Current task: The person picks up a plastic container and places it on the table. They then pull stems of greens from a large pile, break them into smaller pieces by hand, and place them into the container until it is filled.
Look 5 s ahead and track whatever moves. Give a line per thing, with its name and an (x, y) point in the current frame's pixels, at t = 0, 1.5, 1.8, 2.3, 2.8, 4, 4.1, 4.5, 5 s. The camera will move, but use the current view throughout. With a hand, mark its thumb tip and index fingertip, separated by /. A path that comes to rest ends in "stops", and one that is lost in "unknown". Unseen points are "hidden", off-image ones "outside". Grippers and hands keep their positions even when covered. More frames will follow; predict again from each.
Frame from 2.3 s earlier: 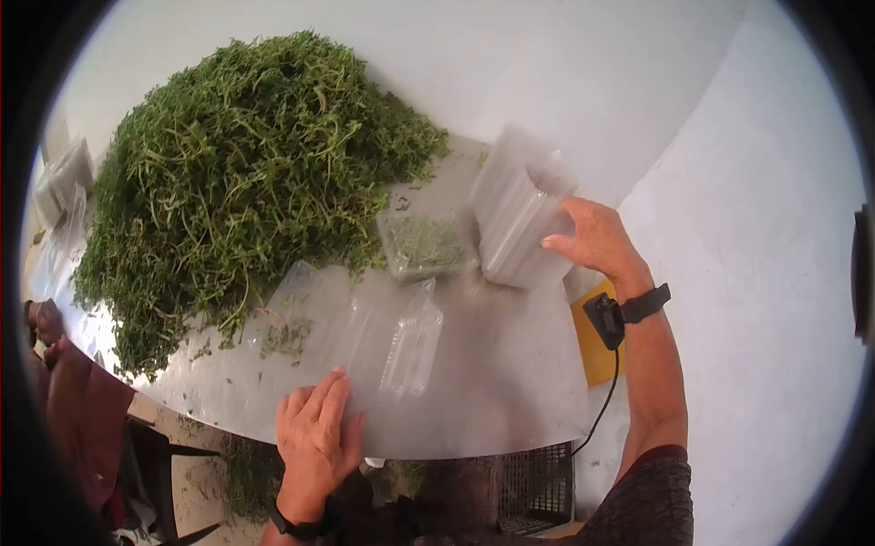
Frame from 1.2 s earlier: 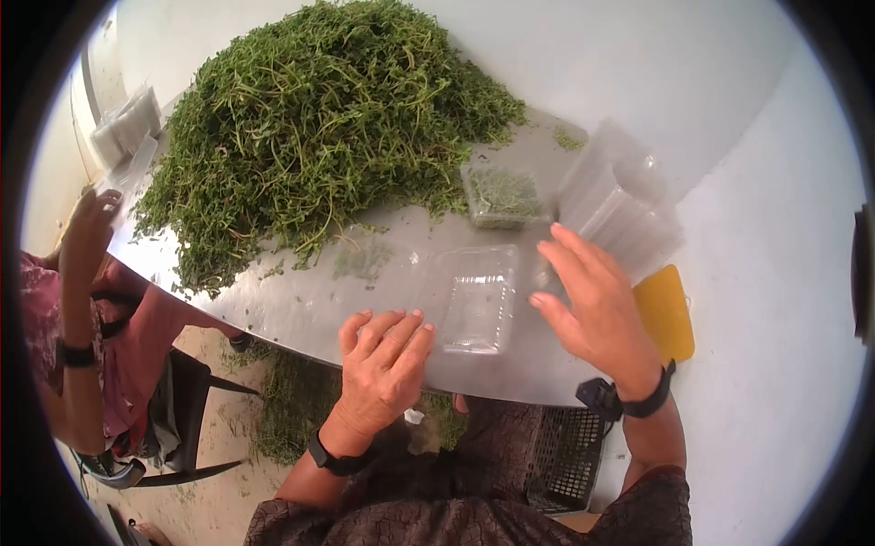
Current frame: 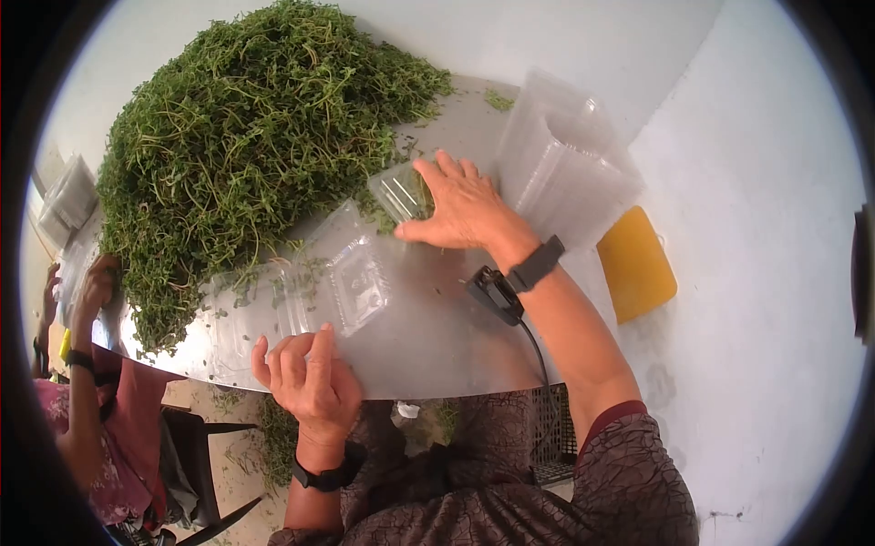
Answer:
open clear plastic clamshell container: (312, 289) (294, 295) (302, 294) (306, 302) (301, 309) (304, 301) stops
closed clear container filled with greens: (410, 191) (451, 149) (452, 134) (458, 142) stops
small bunch of green stems: hidden hidden hidden hidden hidden (378, 143) (383, 152) (395, 268) (399, 285)
left hand: (317, 353)/(326, 326) (321, 358)/(325, 329) (322, 361)/(329, 328) (332, 363)/(339, 335) (336, 366)/(344, 339) (337, 365)/(342, 338) (335, 369)/(342, 338) (333, 374)/(347, 352) (317, 373)/(311, 334)
right hand: (404, 232)/(423, 165) (416, 180)/(421, 164) (418, 171)/(420, 149) (391, 303)/(383, 276) (342, 186)/(342, 161) (375, 138)/(376, 144) (382, 148)/(385, 156) (394, 266)/(397, 275) (398, 283)/(397, 290)

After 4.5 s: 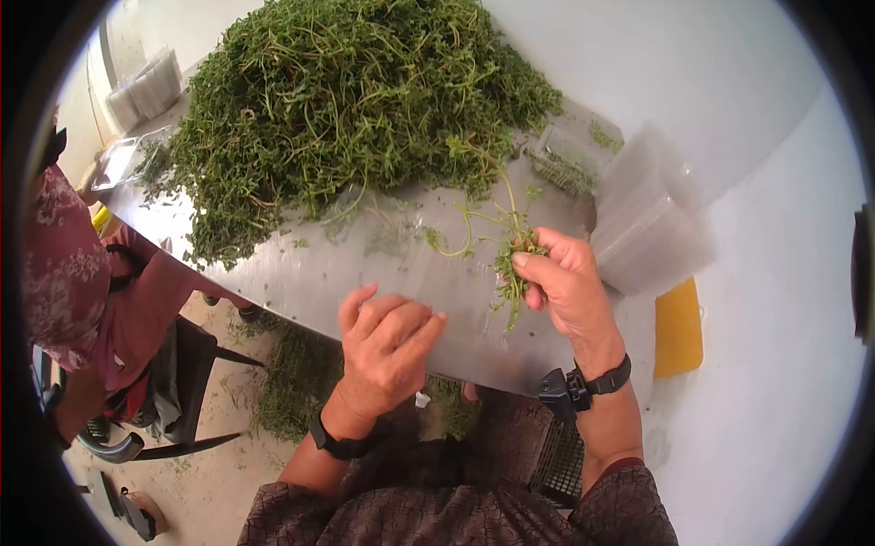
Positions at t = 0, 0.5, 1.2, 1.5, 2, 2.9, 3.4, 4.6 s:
open clear plastic clamshell container: (410, 266) (423, 264) (454, 263) stops
small bunch of green stems: (514, 257) (517, 273) (532, 286) (556, 281) (584, 266) (463, 217) (469, 223) (484, 251)
left hand: (413, 337)/(442, 320) (423, 330)/(432, 291) (359, 386)/(364, 335) (334, 530)/(279, 408) unknown
right hand: (515, 254)/(512, 263) (519, 271)/(512, 277) (528, 287)/(525, 286) (560, 281)/(553, 279) (592, 265)/(577, 259) (475, 268)/(470, 250) (520, 271)/(517, 250) (543, 255)/(530, 249)

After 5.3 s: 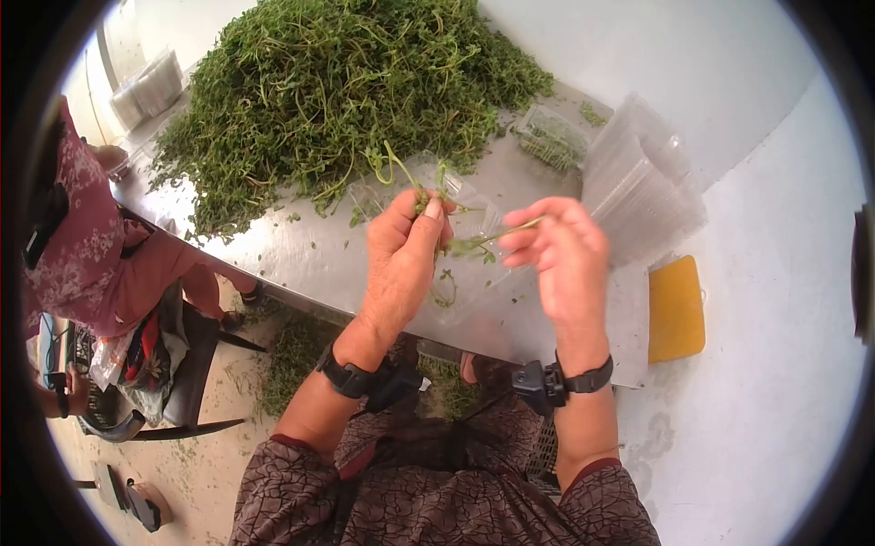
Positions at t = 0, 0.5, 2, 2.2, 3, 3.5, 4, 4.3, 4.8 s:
small bunch of green stems: (427, 202) (437, 205) (485, 244) (485, 248) (440, 243) (480, 269) (460, 262) (456, 256) (445, 255)
left hand: (438, 204)/(453, 214) (450, 208)/(463, 213) (474, 247)/(479, 239) (477, 240)/(478, 235) (421, 198)/(443, 189) (477, 227)/(469, 216) (413, 206)/(428, 211) (360, 240)/(366, 234) (368, 253)/(373, 265)
right hand: (563, 212)/(543, 203) (525, 240)/(511, 238) (507, 245)/(497, 229) (517, 225)/(508, 217) (529, 222)/(517, 216) (520, 249)/(511, 246) (522, 262)/(515, 256) (520, 261)/(518, 241) (463, 274)/(464, 226)

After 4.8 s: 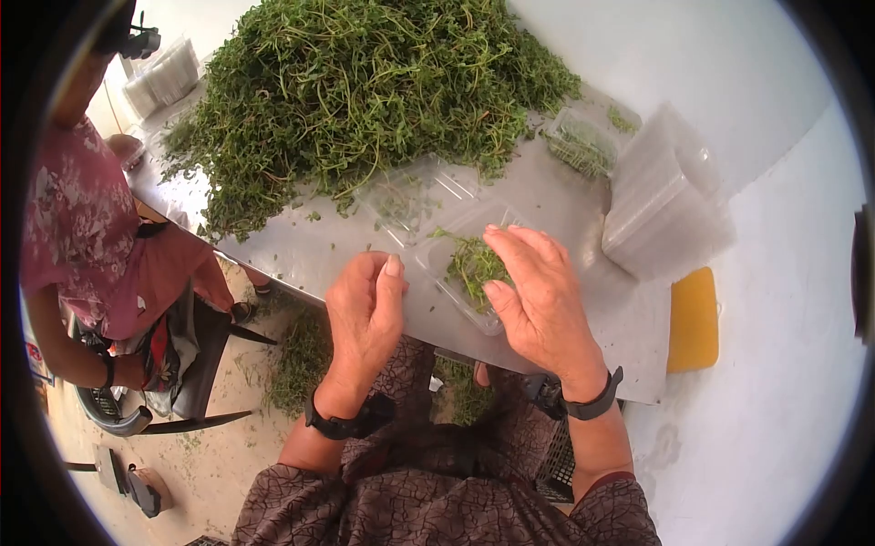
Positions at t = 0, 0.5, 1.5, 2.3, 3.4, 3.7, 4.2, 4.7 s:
open clear plastic clamshell container: (448, 235) (457, 233) (430, 221) (411, 206) (412, 205) (411, 207) (414, 206) (407, 210)
large handful of leafy green stems: hidden hidden hidden (494, 140) (519, 160) (512, 160) (552, 154) (566, 186)
left hand: (392, 260)/(396, 271) (418, 262)/(400, 217) (415, 275)/(408, 246) (405, 278)/(395, 245) stops
right hand: (492, 287)/(496, 237) (484, 290)/(466, 255) (525, 262)/(518, 252) (507, 148)/(513, 124) (527, 159)/(536, 152) (505, 177)/(527, 164) (556, 147)/(570, 153) (561, 184)/(563, 169)

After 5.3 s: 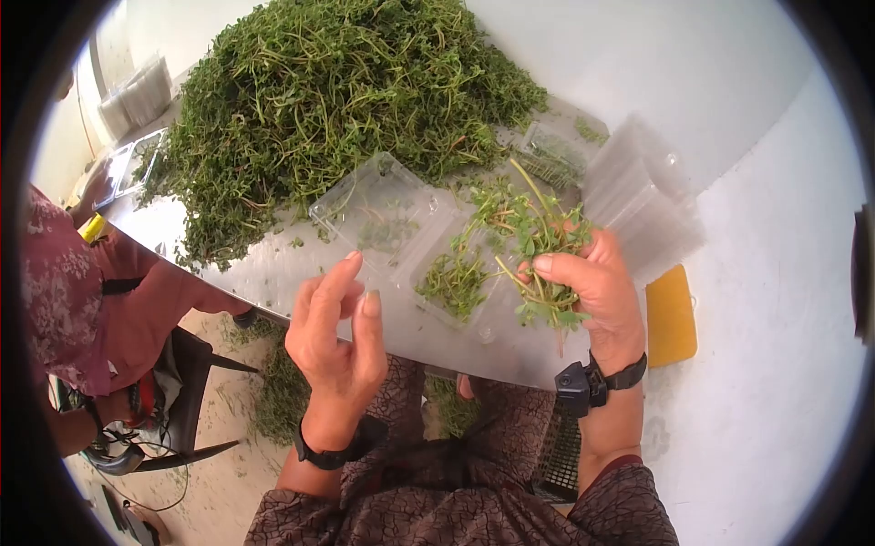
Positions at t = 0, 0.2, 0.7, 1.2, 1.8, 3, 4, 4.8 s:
large handful of leafy green stems: (544, 253) (538, 262) (493, 241) (463, 236) (451, 235) (356, 254) hidden (431, 225)
left hand: (368, 296)/(351, 252) (411, 301)/(393, 226) (505, 298)/(473, 227) (441, 233)/(461, 219) (447, 239)/(455, 228) (320, 232)/(353, 218) unknown
right hand: (540, 258)/(526, 240) (533, 272)/(517, 251) (475, 284)/(488, 267) (465, 297)/(483, 235) (472, 276)/(474, 262) (546, 296)/(537, 282) (665, 250)/(628, 263) (498, 270)/(482, 261)

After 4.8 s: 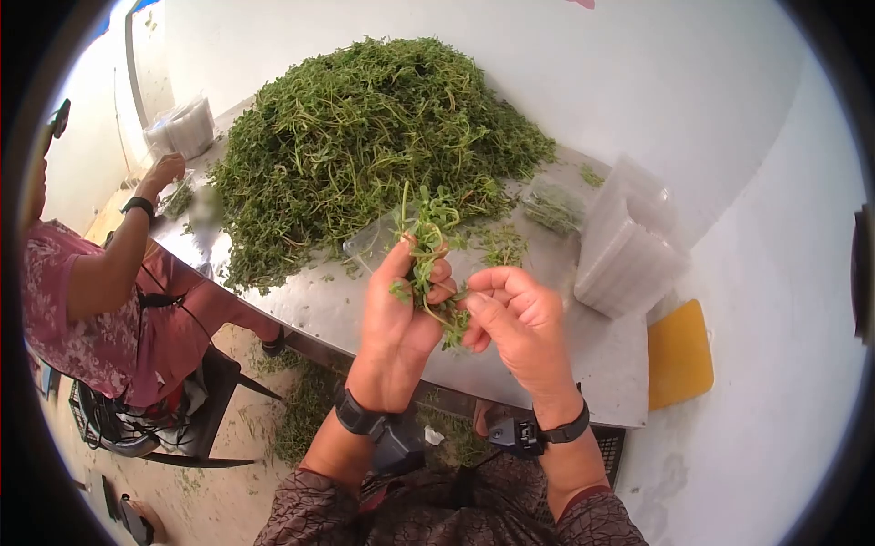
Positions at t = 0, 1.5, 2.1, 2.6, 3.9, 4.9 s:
large handful of leafy green stems: (429, 262) (452, 299) (416, 300) (379, 300) (454, 320) (449, 306)
left hand: (406, 235)/(427, 238) (435, 270)/(448, 271) (398, 268)/(409, 272) (356, 269)/(371, 268) (451, 306)/(465, 310) (436, 271)/(443, 278)
right hand: (475, 293)/(467, 289) (524, 243)/(514, 237) (560, 236)/(551, 235) (501, 273)/(499, 273) (474, 280)/(453, 262) (508, 238)/(496, 238)

